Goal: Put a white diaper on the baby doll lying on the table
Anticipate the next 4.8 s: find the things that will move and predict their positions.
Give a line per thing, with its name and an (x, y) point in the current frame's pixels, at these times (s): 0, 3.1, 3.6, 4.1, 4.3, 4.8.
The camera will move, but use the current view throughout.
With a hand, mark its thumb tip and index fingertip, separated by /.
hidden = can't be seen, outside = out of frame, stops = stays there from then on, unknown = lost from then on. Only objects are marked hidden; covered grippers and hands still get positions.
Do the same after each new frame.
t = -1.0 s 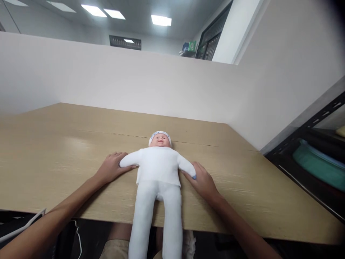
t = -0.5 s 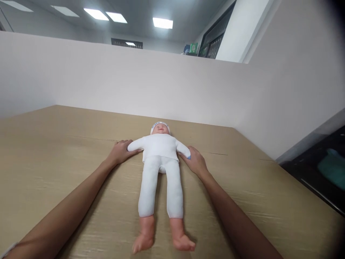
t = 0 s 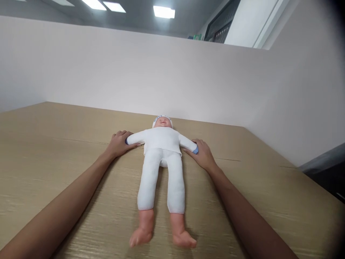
baby doll in white outfit: (162, 146) (160, 153) stops

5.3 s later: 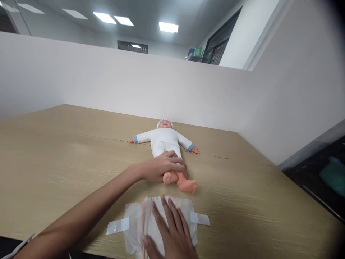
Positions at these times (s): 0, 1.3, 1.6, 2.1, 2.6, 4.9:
baby doll in white outfit: (164, 142) (162, 136) (166, 139) (166, 143) (164, 144) (162, 151)
white diaper with orange print: (158, 246) (158, 172) (159, 172) (161, 170) (161, 170) (160, 158)
left hand: (172, 176)/(185, 177) (175, 151)/(183, 141) (177, 159)/(181, 149) (160, 177)/(169, 164) (137, 179)/(152, 172) (156, 139)/(155, 148)
right hand: (150, 235)/(152, 204) (162, 158)/(159, 154) (177, 174)/(173, 167) (180, 175)/(173, 163) (187, 177)/(175, 176) (170, 145)/(167, 136)

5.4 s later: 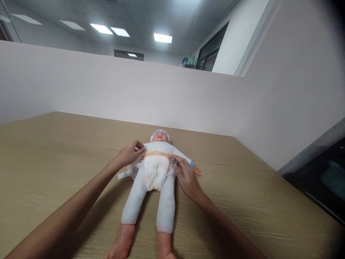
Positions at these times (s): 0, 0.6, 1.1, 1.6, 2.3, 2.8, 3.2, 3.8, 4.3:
left hand: (149, 148)/(144, 149) (172, 168)/(171, 158) (173, 172)/(171, 159) (173, 171)/(171, 157) (174, 171)/(172, 155) (130, 161)/(127, 163) (130, 170)/(121, 174) (144, 149)/(136, 156) (146, 151)/(146, 150)
right hand: (175, 165)/(172, 156) (180, 176)/(187, 179) (180, 161)/(185, 170) unknown

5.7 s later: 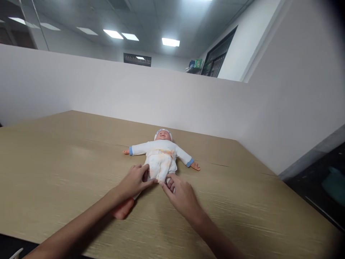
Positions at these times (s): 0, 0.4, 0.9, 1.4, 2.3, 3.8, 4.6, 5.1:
left hand: (158, 179)/(147, 178) (158, 179)/(151, 180) (156, 178)/(149, 175) (153, 173)/(148, 170) (152, 167)/(153, 169) (152, 169)/(155, 171) (136, 149)/(138, 160) (140, 151)/(136, 146)
right hand: (164, 181)/(166, 184) (163, 184)/(162, 182) (163, 178)/(170, 173) (165, 177)/(170, 179) (161, 178)/(162, 180) (167, 174)/(171, 182) (184, 161)/(181, 163) (186, 159)/(187, 159)

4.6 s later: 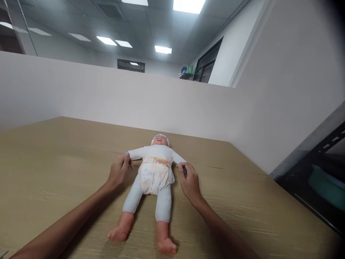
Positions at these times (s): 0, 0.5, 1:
left hand: (130, 156)/(132, 167) (134, 157)/(130, 152) (143, 159)/(142, 160)
right hand: (179, 166)/(176, 168) (181, 163)/(182, 163) (174, 163)/(173, 160)

